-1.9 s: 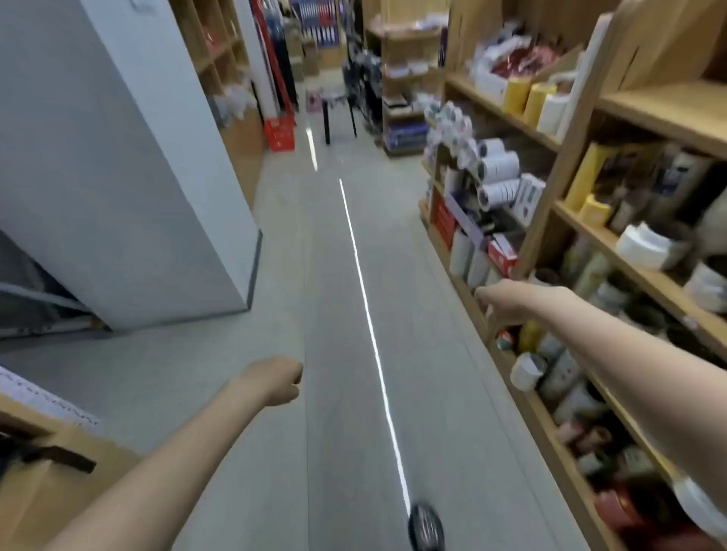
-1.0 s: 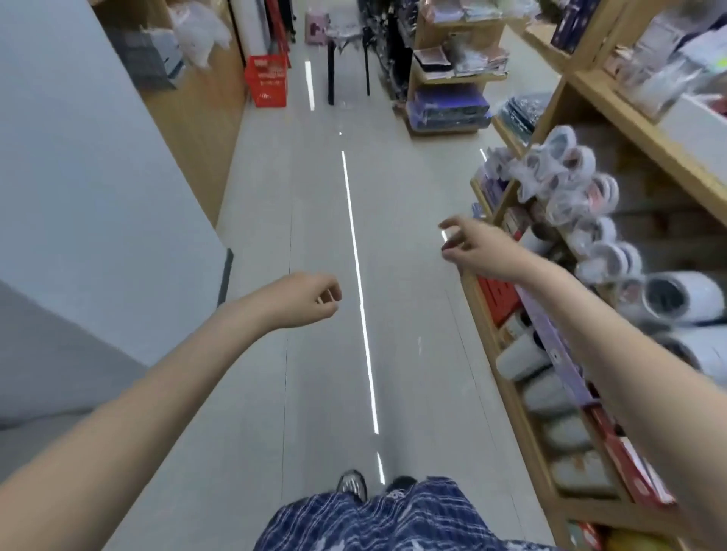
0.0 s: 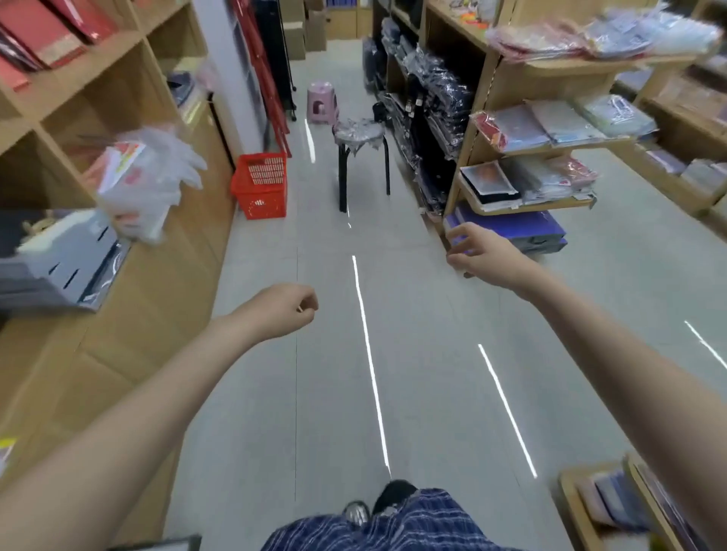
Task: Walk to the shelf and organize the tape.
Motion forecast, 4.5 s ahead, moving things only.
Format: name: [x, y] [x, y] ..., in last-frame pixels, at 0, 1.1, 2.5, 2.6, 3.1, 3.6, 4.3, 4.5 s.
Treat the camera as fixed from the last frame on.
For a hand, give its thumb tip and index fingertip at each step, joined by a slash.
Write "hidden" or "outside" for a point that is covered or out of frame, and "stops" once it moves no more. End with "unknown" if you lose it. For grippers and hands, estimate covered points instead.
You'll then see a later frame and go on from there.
left hand: [311, 304]/[316, 304] [326, 59]/[328, 64] outside outside outside outside outside outside
right hand: [446, 257]/[443, 239] [374, 53]/[376, 53] outside outside outside outside [451, 2]/[447, 4] [447, 6]/[446, 7]

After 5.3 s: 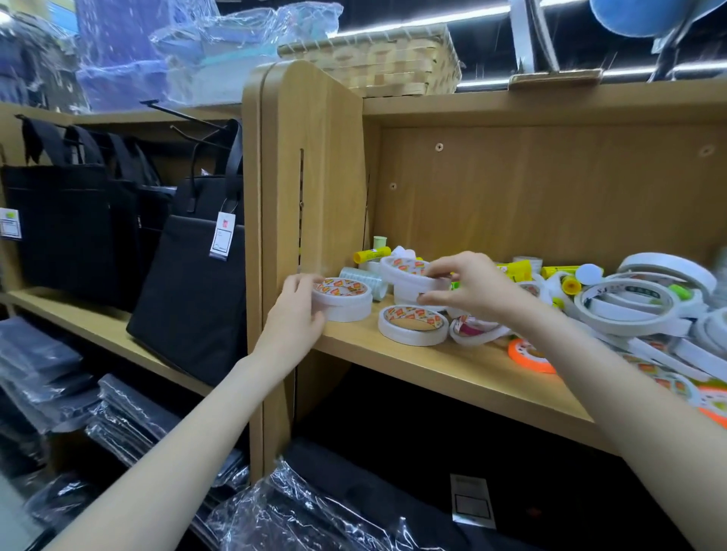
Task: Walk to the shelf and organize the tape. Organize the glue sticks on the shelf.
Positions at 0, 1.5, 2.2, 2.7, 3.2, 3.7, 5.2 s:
white tape roll: [411, 274] [402, 312] stops
pack of clear tape with yellow and blue label: [363, 282] [362, 279] [517, 215] [589, 334] [572, 358] stops
pair of white tape rolls: hidden hidden [626, 385] [626, 385] [626, 385] [663, 265] [567, 263]
white tape roll: hidden hidden [474, 294] [474, 294] [493, 296] [500, 297] [473, 279]
left hand: [321, 306]/[324, 276] [341, 293]/[343, 275] [381, 284]/[383, 275] [497, 327]/[496, 309] [503, 313]/[498, 292] [576, 363]/[573, 315] [485, 294]/[465, 295]
right hand: [414, 296]/[424, 289] [369, 290]/[365, 271] [524, 191]/[520, 186] [587, 302]/[585, 291] [622, 374]/[619, 342] [690, 295]/[691, 300] [577, 284]/[588, 286]

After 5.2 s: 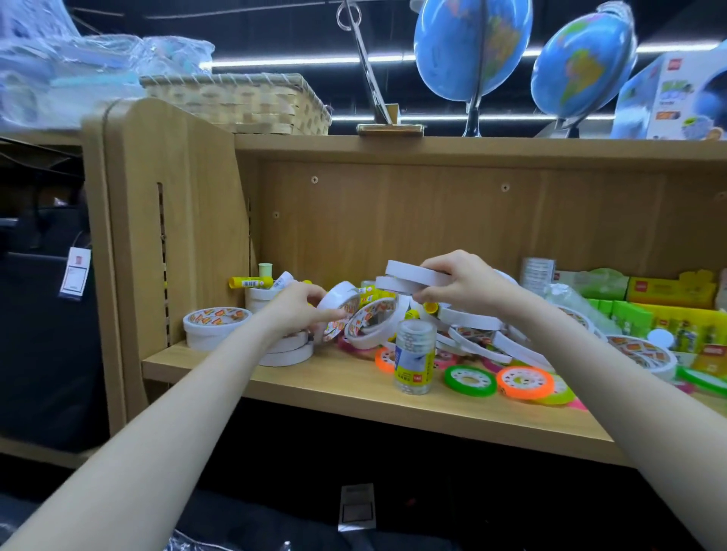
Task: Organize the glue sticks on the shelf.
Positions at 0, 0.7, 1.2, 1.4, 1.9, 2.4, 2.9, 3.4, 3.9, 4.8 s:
pair of white tape rolls: [412, 278] [307, 283] [288, 319] stops
white tape roll: [336, 299] [241, 283] [222, 306] stops
yellow glue stick: [250, 283] [250, 283] [250, 283] [250, 283] [276, 249] [293, 244] [331, 232] [304, 264] [543, 177] [694, 273]
pale green glue stick: [282, 282] [282, 282] [282, 282] [278, 281] [271, 279] [282, 268] [326, 264] [312, 292] [515, 217] [671, 277]
pale green glue stick: [265, 272] [265, 272] [265, 272] [265, 272] [265, 272] [274, 277] [267, 265] [256, 267] [384, 218] [609, 277]
left hand: [348, 311]/[334, 314] [237, 293]/[231, 273] [227, 286]/[229, 267] [231, 277]/[237, 263] [245, 275]/[249, 258] [264, 275]/[273, 262] [266, 247]/[262, 241] [263, 242]/[259, 238] [387, 187]/[381, 183] [614, 258]/[621, 249]
right hand: [411, 296]/[418, 297] [313, 298]/[313, 299] [266, 276]/[271, 274] [272, 284]/[264, 271] [285, 261]/[282, 257] [290, 258]/[299, 253] [321, 244]/[329, 244] [296, 290]/[311, 282] [506, 196]/[520, 189] [680, 289]/[704, 290]

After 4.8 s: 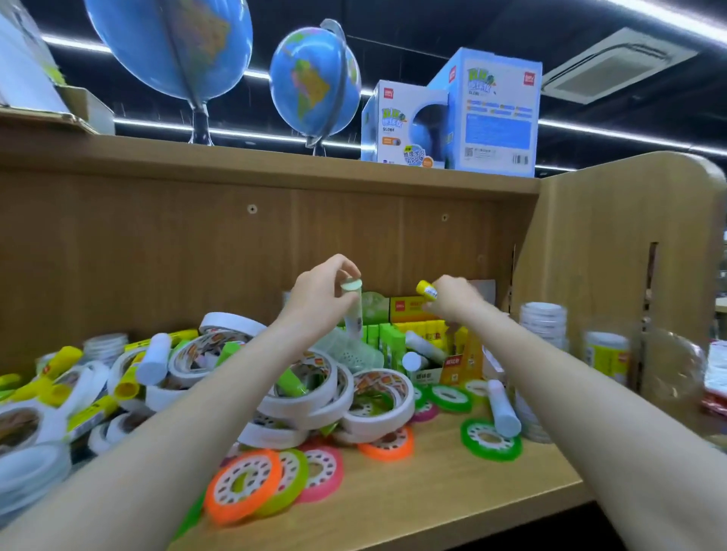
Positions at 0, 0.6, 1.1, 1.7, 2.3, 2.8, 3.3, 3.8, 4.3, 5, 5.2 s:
pale green glue stick: [401, 304] [475, 321] hidden hidden hidden hidden hidden hidden hidden hidden hidden
pale green glue stick: [353, 309] [385, 319] [421, 307] hidden hidden hidden hidden hidden hidden hidden hidden
stack of white tape rolls: hidden hidden hidden hidden [377, 396] [373, 396] [302, 354] [322, 353] [368, 392] [389, 385] [403, 377]
left hand: [354, 288]/[359, 277] [381, 298]/[383, 287] [408, 290]/[404, 283] [357, 336]/[362, 334] [340, 343]/[347, 348] [260, 440]/[274, 381] [219, 448]/[245, 410] [245, 442]/[264, 414] [303, 413]/[318, 382] [323, 433]/[330, 393] [325, 427]/[333, 391]
right hand: [424, 307]/[440, 306] [487, 306]/[484, 292] [452, 315]/[433, 310] [441, 323]/[438, 324] [436, 328]/[419, 320] [378, 422]/[365, 404] [325, 377]/[324, 361] [346, 379]/[357, 379] [382, 421]/[386, 413] [388, 427]/[399, 403] [400, 415]/[408, 396]

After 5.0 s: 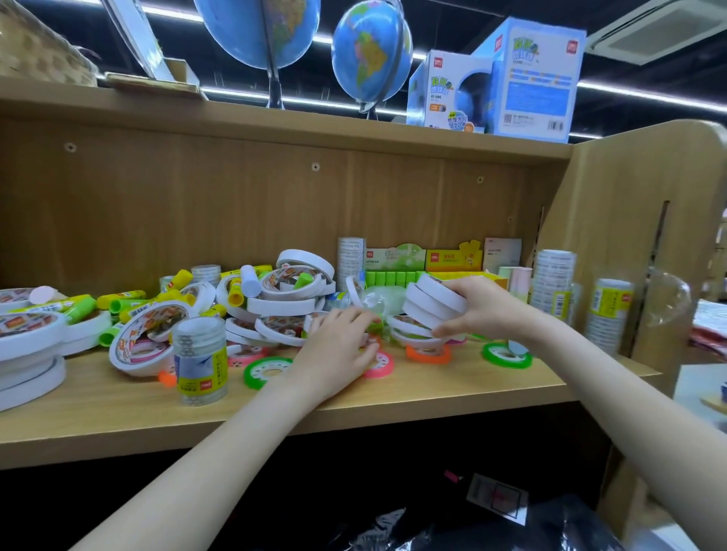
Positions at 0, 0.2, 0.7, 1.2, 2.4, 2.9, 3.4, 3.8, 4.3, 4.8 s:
stack of white tape rolls: [432, 303] [444, 295] [470, 284] [466, 272] [98, 208] outside [16, 275] stops
thin white tape roll: [416, 334] [416, 334] [428, 332] [421, 303] outside outside outside outside stops
bunch of yellow glue sticks: hidden hidden hidden hidden hidden hidden hidden hidden [129, 257] [119, 296]
bright green glue stick: hidden hidden hidden hidden hidden hidden hidden hidden [103, 279] [97, 310]
left hand: [381, 335]/[384, 310] [382, 331]/[386, 309] [409, 329]/[421, 325] [408, 312]/[415, 308] outside outside outside outside outside/[23, 336] outside/[8, 339]
right hand: [429, 333]/[438, 319] [439, 324]/[446, 310] [458, 308]/[470, 296] [453, 296]/[460, 280] [55, 236]/[88, 214] outside [60, 285]/[32, 277] [90, 319]/[75, 310] [121, 280]/[116, 263] [110, 312]/[99, 300]

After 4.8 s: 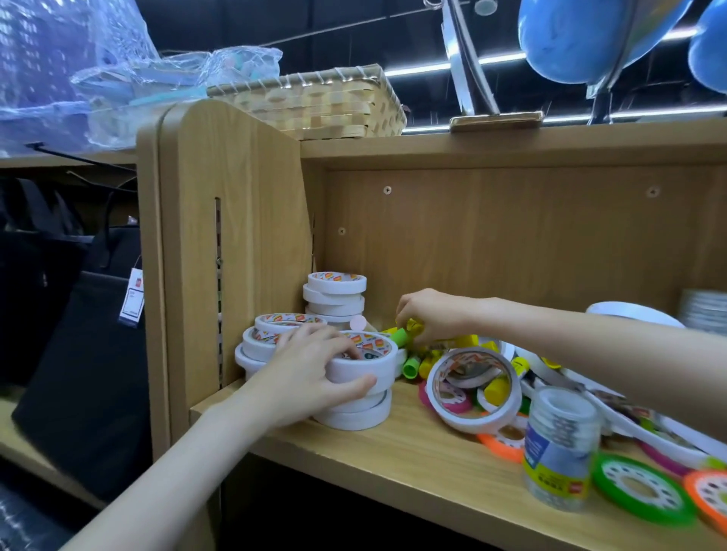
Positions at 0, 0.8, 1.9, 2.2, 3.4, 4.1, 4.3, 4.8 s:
bunch of yellow glue sticks: [415, 327] [495, 299] outside outside outside hidden hidden hidden
bright green glue stick: [396, 337] hidden outside outside hidden hidden hidden hidden
bright green glue stick: [652, 348] [652, 348] [652, 348] [652, 348] [652, 348] [648, 348] [668, 303] outside
left hand: [373, 380]/[366, 364] [419, 341]/[414, 332] outside outside outside [572, 341]/[584, 335] [584, 342]/[591, 335] [587, 352]/[601, 352]
right hand: [409, 343]/[396, 328] [477, 282]/[484, 274] outside outside outside [647, 358]/[622, 343] [679, 298]/[677, 283] outside

